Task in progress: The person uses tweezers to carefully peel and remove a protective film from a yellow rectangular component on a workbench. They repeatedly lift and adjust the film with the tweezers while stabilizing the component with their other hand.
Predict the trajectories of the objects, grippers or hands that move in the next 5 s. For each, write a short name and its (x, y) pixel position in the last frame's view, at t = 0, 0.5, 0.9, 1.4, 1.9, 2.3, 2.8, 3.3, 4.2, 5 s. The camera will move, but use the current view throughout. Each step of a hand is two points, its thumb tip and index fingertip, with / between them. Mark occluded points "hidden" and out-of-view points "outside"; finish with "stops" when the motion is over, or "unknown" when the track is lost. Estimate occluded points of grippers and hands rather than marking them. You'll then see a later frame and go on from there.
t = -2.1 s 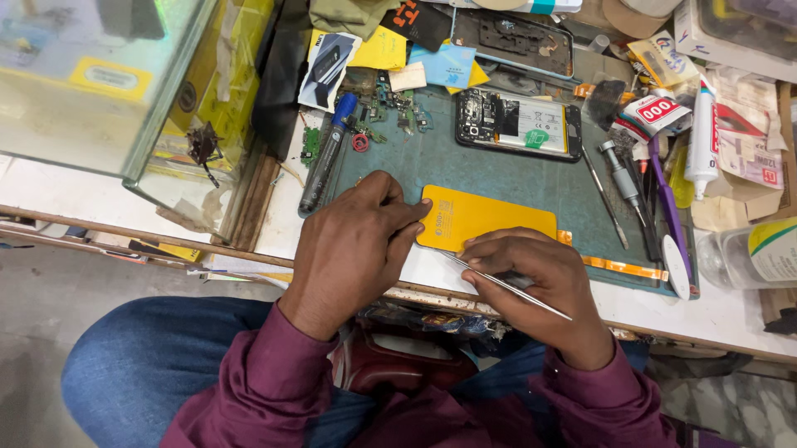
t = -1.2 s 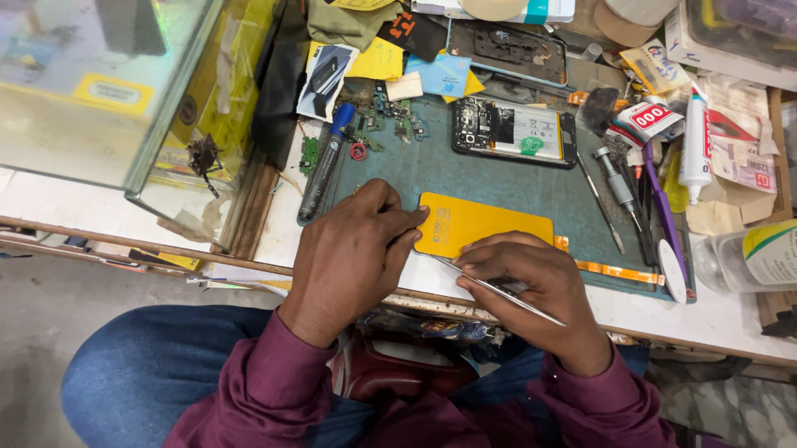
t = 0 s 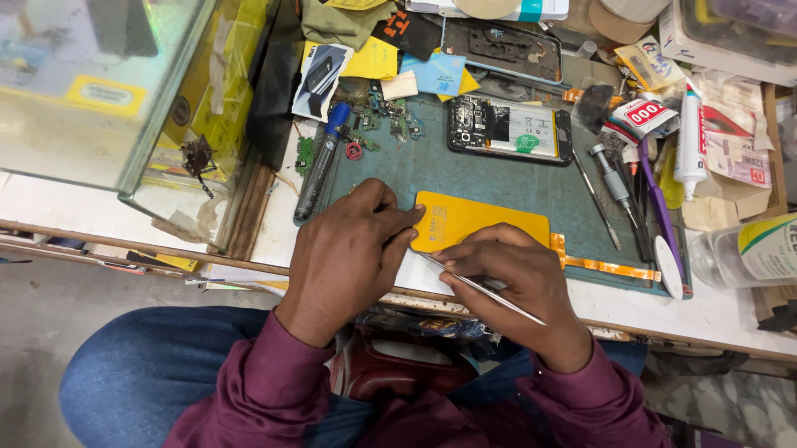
metal tweezers: (483, 289) (476, 288) (479, 291) (488, 292) (489, 296) (481, 290) (481, 291) (495, 298) (503, 299) (504, 298)
right hand: (449, 281)/(453, 268) (441, 284)/(443, 265) (445, 284)/(451, 271) (445, 280)/(453, 268) (447, 282)/(458, 274) (443, 282)/(449, 271) (443, 282)/(449, 270) (451, 283)/(467, 277) (453, 279)/(470, 273) (453, 278)/(474, 271)

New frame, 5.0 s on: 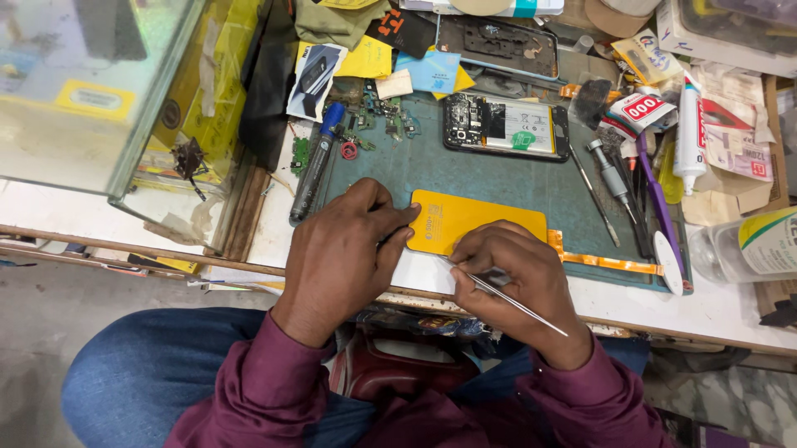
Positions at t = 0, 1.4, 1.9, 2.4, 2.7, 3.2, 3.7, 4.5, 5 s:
metal tweezers: (503, 296) (489, 293) (496, 294) (491, 291) (493, 293) (493, 295) (493, 300) (491, 300) (466, 297)
right hand: (451, 277)/(473, 269) (442, 282)/(449, 268) (442, 277)/(454, 267) (441, 284)/(447, 268) (441, 283)/(446, 270) (448, 279)/(439, 258) (449, 283)/(456, 269) (445, 278)/(449, 268) (427, 276)/(432, 265)

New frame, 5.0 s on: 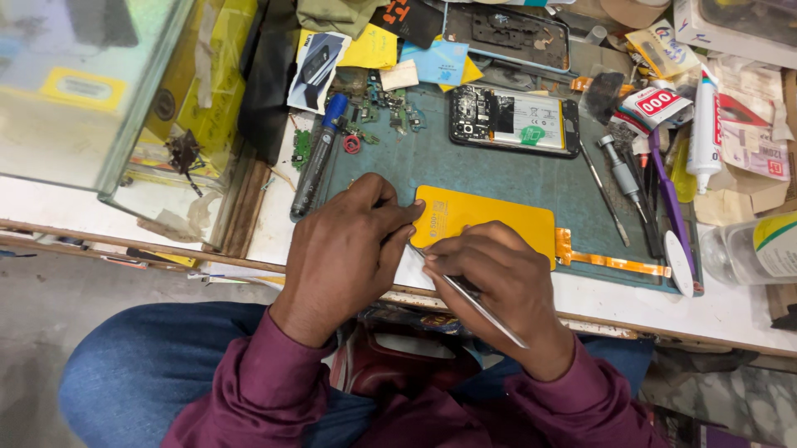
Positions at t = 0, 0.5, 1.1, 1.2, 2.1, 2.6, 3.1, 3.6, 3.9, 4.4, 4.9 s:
metal tweezers: (470, 296) (498, 294) (489, 288) (485, 290) (490, 291) (483, 294) (471, 300) (466, 301) (464, 300) (484, 307) (476, 295)
right hand: (430, 274)/(435, 263) (444, 272)/(459, 264) (440, 271)/(448, 259) (438, 269)/(443, 256) (446, 272)/(453, 264) (440, 273)/(445, 263) (431, 271)/(436, 266) (432, 271)/(433, 269) (432, 272)/(429, 268) (441, 276)/(450, 272) (436, 273)/(438, 265)

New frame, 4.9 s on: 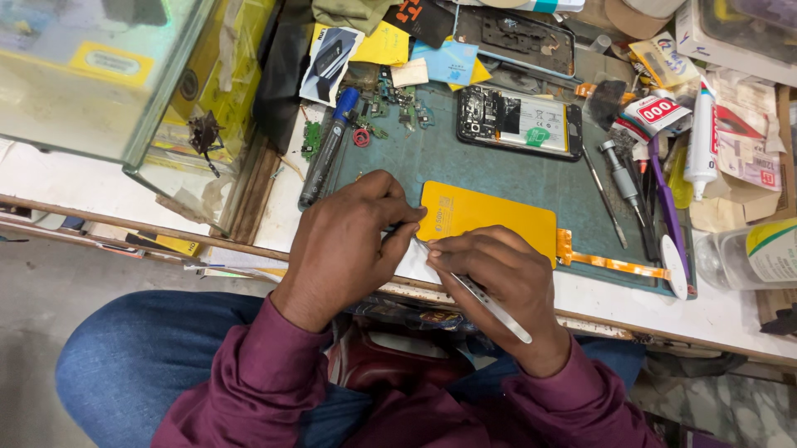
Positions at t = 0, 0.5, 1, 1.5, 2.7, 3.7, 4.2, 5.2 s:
metal tweezers: (476, 291) (492, 289) (481, 286) (489, 292) (497, 285) (502, 286) (506, 297) (513, 294)
right hand: (437, 269)/(439, 260) (441, 263)/(450, 256) (435, 264)/(445, 256) (438, 263)/(449, 258) (448, 265)/(459, 258) (446, 262)/(458, 255) (451, 261)/(468, 263) (456, 261)/(474, 262)

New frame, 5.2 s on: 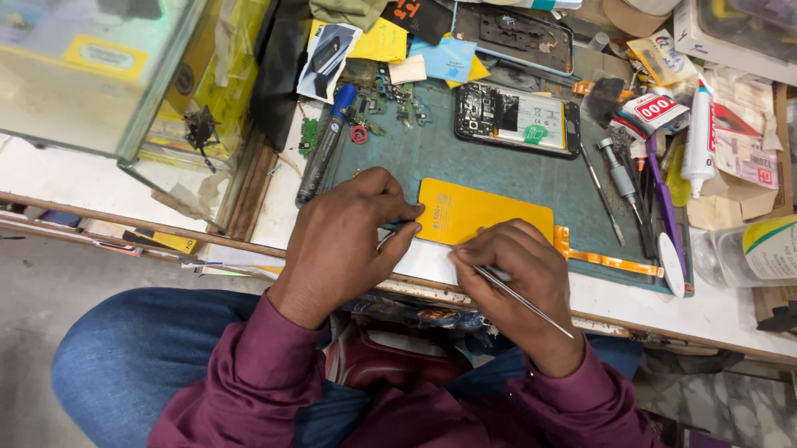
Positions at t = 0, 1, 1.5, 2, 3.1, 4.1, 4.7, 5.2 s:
metal tweezers: (511, 291) (523, 280) (541, 263) (533, 265) (535, 267) (533, 254) (541, 224) (539, 228)
right hand: (454, 258)/(472, 259) (456, 263)/(477, 257) (498, 245)/(498, 230) (490, 244)/(487, 224) (483, 257)/(484, 250) (487, 244)/(499, 238) (490, 229)/(495, 231) (488, 233)/(490, 232)

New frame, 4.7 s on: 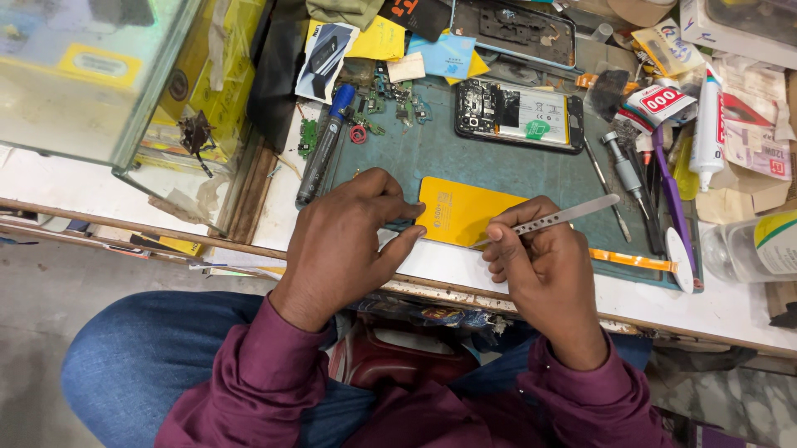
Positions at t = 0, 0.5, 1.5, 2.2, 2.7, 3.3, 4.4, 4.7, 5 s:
metal tweezers: (545, 221) (543, 225) (541, 233) (541, 246) (520, 263) (509, 282) (501, 284) (497, 287) (506, 283)
left hand: (415, 235)/(414, 214) (414, 234)/(414, 213) (440, 250)/(431, 222) (432, 254)/(427, 244) (427, 253)/(422, 242) (414, 250)/(403, 240) (418, 255)/(412, 245) (417, 255)/(408, 244) (415, 249)/(414, 239)
right hand: (494, 227)/(499, 229) (491, 231)/(493, 229) (496, 237)/(497, 237) (502, 247)/(496, 246) (473, 271)/(471, 243) (471, 283)/(470, 258) (462, 290)/(465, 260) (460, 295)/(460, 267) (485, 278)/(473, 278)

